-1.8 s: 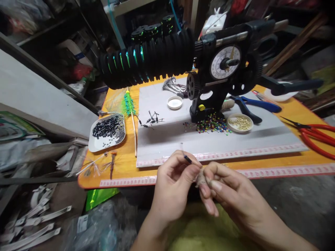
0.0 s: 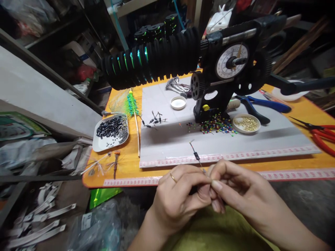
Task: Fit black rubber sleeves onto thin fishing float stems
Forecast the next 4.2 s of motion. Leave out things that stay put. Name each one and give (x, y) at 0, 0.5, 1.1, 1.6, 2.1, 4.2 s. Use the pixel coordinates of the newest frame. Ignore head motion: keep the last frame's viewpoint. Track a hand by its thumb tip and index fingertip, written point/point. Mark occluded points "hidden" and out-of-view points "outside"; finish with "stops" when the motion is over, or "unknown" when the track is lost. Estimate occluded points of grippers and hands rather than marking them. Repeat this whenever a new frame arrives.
thin float stem with black rubber sleeve: (197, 156) (189, 153) (179, 156) (180, 156) (188, 154) (187, 156)
left hand: (210, 186)/(217, 185) (198, 173)/(213, 170) (196, 157)/(202, 164) (196, 161)/(204, 165) (210, 174)/(217, 173) (233, 208)/(213, 191)
right hand: (209, 180)/(213, 191) (205, 181)/(209, 191) (205, 185)/(209, 190) (208, 179)/(209, 187) (218, 176)/(216, 179) (219, 199)/(209, 185)

